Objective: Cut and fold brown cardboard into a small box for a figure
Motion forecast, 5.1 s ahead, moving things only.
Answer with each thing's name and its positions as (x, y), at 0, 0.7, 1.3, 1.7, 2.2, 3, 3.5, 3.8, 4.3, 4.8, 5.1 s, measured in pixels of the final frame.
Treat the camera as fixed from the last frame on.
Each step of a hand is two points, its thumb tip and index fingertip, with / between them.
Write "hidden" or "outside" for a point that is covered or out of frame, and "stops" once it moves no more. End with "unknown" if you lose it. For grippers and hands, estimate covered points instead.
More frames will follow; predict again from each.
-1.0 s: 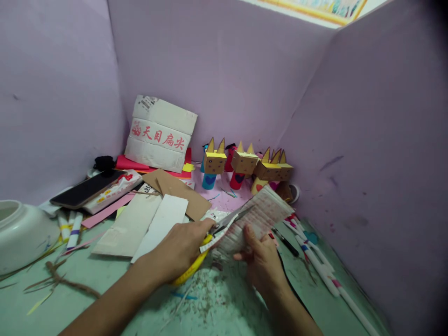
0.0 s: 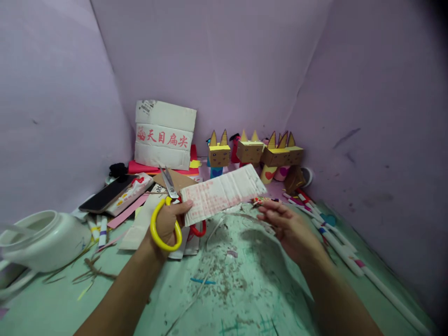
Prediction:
red and yellow scissors: (174, 209) (194, 221) (217, 240) (207, 230) (228, 247) (230, 248) stops
cardboard piece with small red print: (223, 193) (241, 201) (254, 211) (282, 195) (304, 191) (295, 194) (291, 197) (290, 198) (290, 198) (286, 201) (287, 201)
left hand: (197, 202)/(198, 191) (219, 216)/(203, 208) (240, 233)/(236, 239) (220, 238)/(222, 218) (229, 254)/(236, 236) unknown
right hand: (263, 211)/(264, 205) (239, 223)/(233, 219) (248, 226)/(236, 213) (277, 209)/(272, 198) (295, 202)/(294, 190) (280, 210)/(279, 195) (280, 210)/(279, 195) (281, 210)/(278, 196) (280, 210)/(280, 196) (274, 214)/(274, 199) (271, 216)/(271, 200)

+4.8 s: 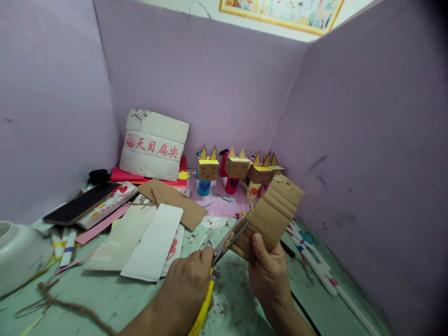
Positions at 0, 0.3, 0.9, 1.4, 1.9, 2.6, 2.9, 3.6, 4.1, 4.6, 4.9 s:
red and yellow scissors: (212, 271) (213, 271) (209, 265) (212, 268) (211, 266) (201, 248) (179, 232) (199, 261) (183, 300) stops
cardboard piece with small red print: (268, 219) (268, 219) (266, 225) (267, 233) (266, 234) (254, 232) (240, 234) (230, 270) (225, 270) (216, 251) (220, 248)
left hand: (193, 283)/(209, 265) (198, 281)/(211, 266) (194, 278)/(208, 264) (198, 276)/(212, 261) (202, 275)/(215, 258) (195, 250)/(200, 250) (179, 231)/(179, 226) (206, 257)/(210, 247) (216, 245)/(209, 257) (202, 229)/(199, 238) (166, 236)/(152, 222)
right hand: (256, 233)/(257, 216) (254, 234)/(254, 217) (257, 232)/(252, 216) (250, 238)/(258, 215) (249, 236)/(256, 217) (248, 228)/(250, 213) (242, 231)/(237, 215) (229, 250)/(227, 249) (227, 254)/(223, 252) (221, 244)/(213, 240) (223, 239)/(219, 236)

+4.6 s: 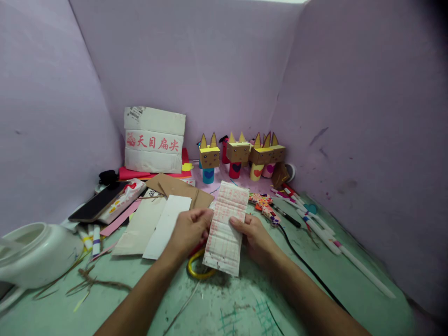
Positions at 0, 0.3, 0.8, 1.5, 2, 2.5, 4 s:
red and yellow scissors: (200, 263) (200, 263) (200, 263) (200, 263) (200, 263) (200, 263) (163, 202)
cardboard piece with small red print: (227, 228) (230, 225) (226, 234) (242, 236) (239, 229) (235, 222) (242, 216)
plain white and brown cardboard strip: (167, 225) (172, 226) (199, 219) (231, 233) (233, 228) (217, 218) (173, 211)
left hand: (211, 210)/(210, 219) (180, 222)/(165, 211) (197, 205)/(196, 205) (217, 217)/(216, 211) (228, 226)/(229, 223) (213, 215)/(215, 215) (155, 216)/(158, 199)
right hand: (230, 220)/(223, 219) (232, 217)/(227, 215) (229, 215)/(223, 218) (228, 224)/(226, 212) (229, 222)/(229, 210) (233, 214)/(228, 209) (245, 210)/(245, 206)

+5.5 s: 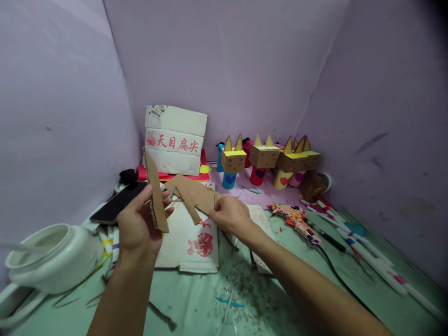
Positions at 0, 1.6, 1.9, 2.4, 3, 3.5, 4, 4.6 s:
cardboard piece with small red print: (260, 233) (267, 247) (257, 221) (260, 210) stops
plain white and brown cardboard strip: (156, 190) (265, 202) (231, 225) (217, 251) (239, 246) (274, 277) (264, 264) (252, 250)
left hand: (152, 189)/(162, 186) (274, 207)/(268, 192) (234, 227)/(240, 215) (208, 241)/(237, 247) (238, 227)/(264, 237) (250, 309)/(270, 287) unknown
right hand: (210, 212)/(212, 210) (266, 243)/(270, 234) (266, 256)/(256, 236) (245, 238)/(238, 236) (267, 239)/(254, 246) (279, 259)/(278, 255) (292, 249)/(279, 251) (290, 267)/(285, 264)

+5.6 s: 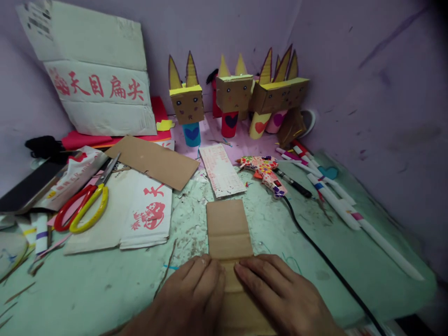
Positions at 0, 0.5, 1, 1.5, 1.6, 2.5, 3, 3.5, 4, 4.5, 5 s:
plain white and brown cardboard strip: (232, 264) (232, 259) (230, 239) (230, 238) (229, 237) (226, 231) (226, 229) (232, 240) (228, 248) (222, 272) (223, 270)
left hand: (210, 300)/(232, 275) (213, 282)/(221, 287) (206, 273)/(214, 281) (213, 265)/(210, 265) (214, 265)/(209, 264) (214, 242)/(206, 266) (205, 245)/(206, 257) (208, 255)/(215, 255) (204, 304)/(226, 266) (192, 310)/(214, 281) (211, 294)/(217, 277)
right hand: (257, 293)/(235, 274) (252, 280)/(237, 273) (248, 263)/(244, 262) (239, 261)/(245, 261) (239, 260)/(243, 254) (243, 271)/(223, 252) (237, 242)/(226, 239) (225, 213)/(233, 211) (250, 270)/(250, 257) (271, 295)/(238, 284) (261, 293)/(229, 266)

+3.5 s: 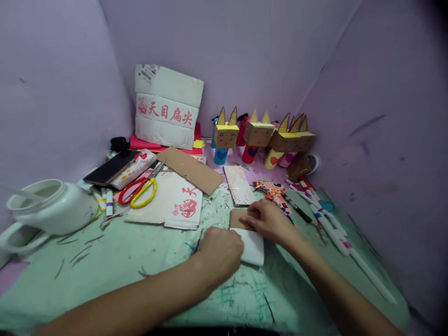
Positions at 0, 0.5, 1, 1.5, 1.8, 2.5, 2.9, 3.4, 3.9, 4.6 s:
plain white and brown cardboard strip: (247, 237) (249, 234) (240, 255) (239, 256) (239, 249) (234, 234) (240, 251) (241, 251) (243, 263) (245, 265)
left hand: (229, 243)/(233, 245) (233, 263)/(249, 243) (216, 276)/(234, 259) (230, 270)/(234, 261) (236, 269)/(234, 259) (220, 232)/(213, 247) (222, 264)/(231, 264) (222, 226)/(212, 213) (220, 233)/(226, 240) (232, 251)/(230, 245)
right hand: (244, 216)/(250, 217) (264, 250)/(263, 247) (275, 280)/(252, 264) (267, 278)/(245, 253) (255, 264)/(246, 251) (240, 235)/(249, 245) (263, 261)/(254, 262) (265, 280)/(255, 261) (250, 233)/(245, 234) (273, 262)/(247, 247)

